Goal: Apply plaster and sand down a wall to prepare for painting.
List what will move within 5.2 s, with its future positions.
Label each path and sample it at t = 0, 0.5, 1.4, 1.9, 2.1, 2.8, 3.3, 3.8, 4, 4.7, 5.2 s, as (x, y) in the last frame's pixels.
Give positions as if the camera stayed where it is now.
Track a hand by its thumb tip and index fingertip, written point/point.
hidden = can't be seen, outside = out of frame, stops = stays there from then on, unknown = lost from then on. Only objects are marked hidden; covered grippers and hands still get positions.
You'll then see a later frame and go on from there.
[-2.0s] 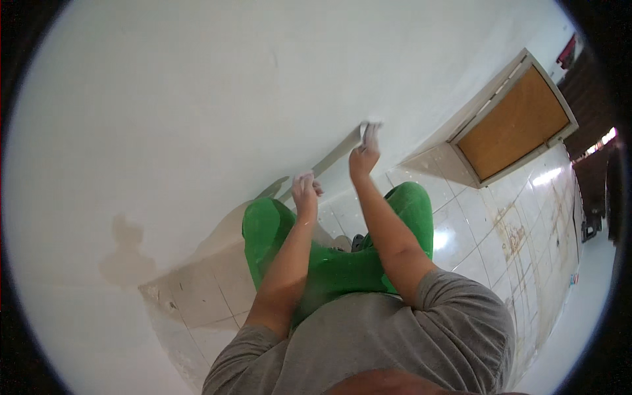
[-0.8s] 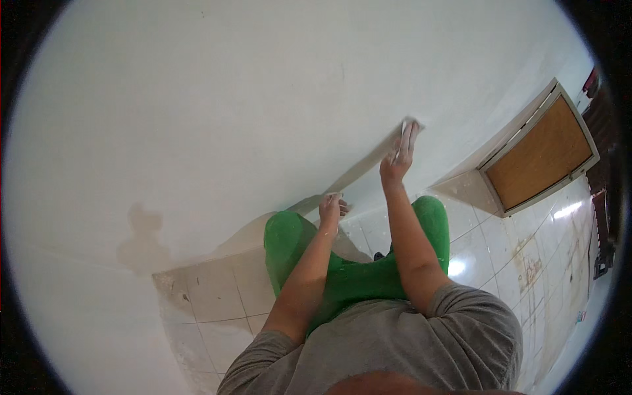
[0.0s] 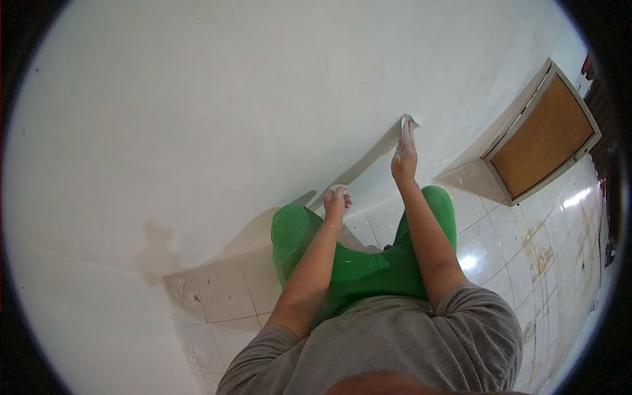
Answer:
dusty white sandpaper sheet: (409, 123) (381, 90) (396, 145) (388, 128) (398, 155) (388, 155) (368, 194) (372, 198) (358, 169) (355, 150) (355, 172)
left hand: (342, 186)/(346, 187) (344, 184)/(349, 184) (346, 186)/(351, 185) (346, 185)/(350, 186) (351, 186)/(354, 187) (349, 178)/(350, 179) (369, 190)/(368, 187) (374, 201)/(372, 197) (363, 175)/(366, 163) (359, 164)/(371, 145) (358, 181)/(364, 166)
right hand: (403, 140)/(407, 119) (381, 116)/(379, 90) (391, 168)/(394, 141) (391, 151)/(387, 125) (394, 170)/(396, 149) (389, 173)/(385, 158) (373, 197)/(372, 193) (377, 193)/(377, 189) (385, 183)/(385, 180) (389, 178)/(379, 180) (387, 178)/(378, 182)

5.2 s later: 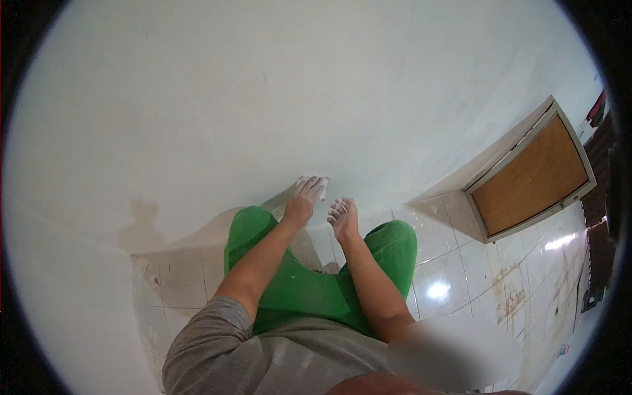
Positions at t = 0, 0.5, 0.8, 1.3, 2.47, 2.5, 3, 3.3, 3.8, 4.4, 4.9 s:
dusty white sandpaper sheet: (313, 186) (319, 156) (327, 182) (334, 196) (344, 145) (343, 150) (350, 147) (340, 159) (335, 181) (331, 170) (343, 161)
left hand: (315, 195)/(324, 181) (323, 173)/(332, 156) (327, 197)/(336, 189) (314, 198)/(316, 198) (315, 197)/(318, 199) (314, 197)/(317, 199) (310, 196)/(317, 203) (303, 192)/(314, 204) (304, 190)/(316, 203) (290, 188)/(310, 200) (287, 187)/(308, 193)
right hand: (347, 196)/(337, 199) (347, 197)/(338, 200) (341, 202)/(344, 200) (331, 205)/(329, 201) (340, 160)/(347, 140) (339, 164)/(345, 144) (343, 161)/(348, 140) (345, 177)/(341, 151) (341, 192)/(337, 175) (332, 178)/(333, 170) (345, 181)/(340, 157)

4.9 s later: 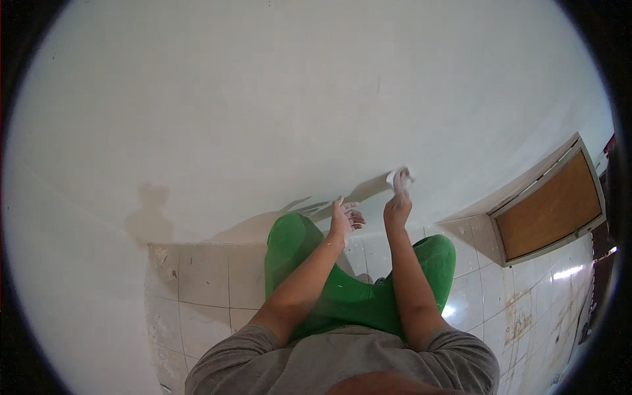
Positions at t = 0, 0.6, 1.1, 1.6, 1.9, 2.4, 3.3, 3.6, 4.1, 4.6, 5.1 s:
dusty white sandpaper sheet: (399, 178) (412, 142) (418, 171) (385, 193) (408, 157) (433, 168) (421, 124) (404, 137) (380, 213) (369, 207) (363, 206)
left hand: (340, 196)/(358, 204) (353, 203)/(361, 208) (337, 197)/(344, 198) (346, 203)/(351, 200) (347, 200)/(353, 206) (344, 204)/(351, 213) (359, 207)/(360, 215) (355, 205)/(358, 214) (357, 211)/(358, 217) (363, 208)/(361, 207) (358, 209)/(356, 200)
right hand: (397, 197)/(397, 173) (414, 164)/(408, 142) (411, 189)/(416, 171) (385, 211)/(385, 194) (409, 175)/(409, 157) (425, 187)/(429, 173) (412, 129)/(419, 137) (393, 151)/(399, 151) (375, 214)/(376, 211) (370, 209)/(372, 202) (369, 213)/(372, 211)

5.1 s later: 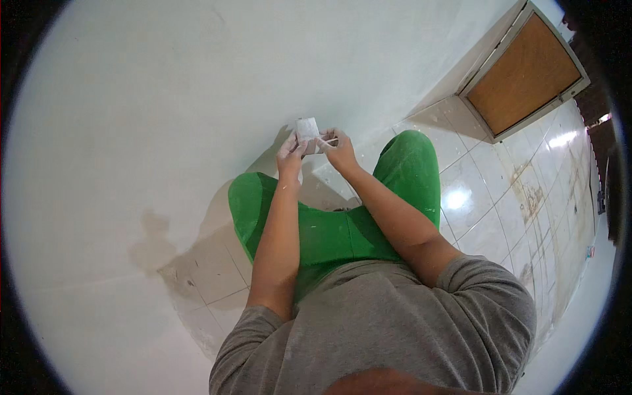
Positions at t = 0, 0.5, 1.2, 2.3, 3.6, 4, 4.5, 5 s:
dusty white sandpaper sheet: (310, 134) (313, 135) (305, 136) (299, 147) (302, 107) (302, 113) (310, 111) (290, 130)
left hand: (305, 140)/(301, 131) (311, 142)/(305, 138) (303, 141)/(302, 141) (288, 135)/(286, 133) (263, 145)/(271, 142) (265, 145)/(275, 145) (256, 144)/(267, 141) (281, 134)/(284, 131)
right hand: (318, 139)/(322, 135) (320, 140)/(318, 138) (312, 151)/(311, 136) (308, 154)/(310, 159) (304, 103)/(306, 115) (302, 108)/(307, 126) (310, 108)/(315, 124) (295, 133)/(298, 128)

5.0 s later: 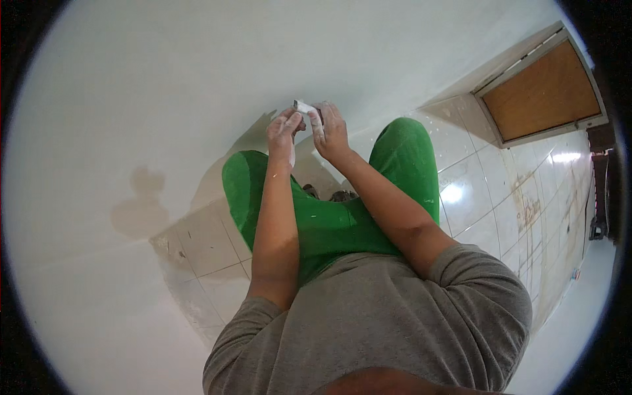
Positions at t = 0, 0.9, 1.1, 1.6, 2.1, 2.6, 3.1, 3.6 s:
dusty white sandpaper sheet: (306, 110) (326, 87) (336, 82) (316, 86) (347, 73) (289, 115) (299, 124) (307, 125)
left hand: (296, 113)/(299, 110) (273, 119)/(297, 118) (269, 119)/(292, 116) (266, 120)/(292, 115) (260, 122)/(286, 115) (277, 120)/(284, 122) (302, 133)/(297, 117) (297, 121)/(297, 120)
right hand: (312, 114)/(315, 108) (330, 83)/(327, 89) (331, 81)/(327, 88) (319, 84)/(319, 93) (344, 74)/(330, 86) (296, 115)/(293, 122) (308, 116)/(309, 114) (311, 124)/(315, 119)

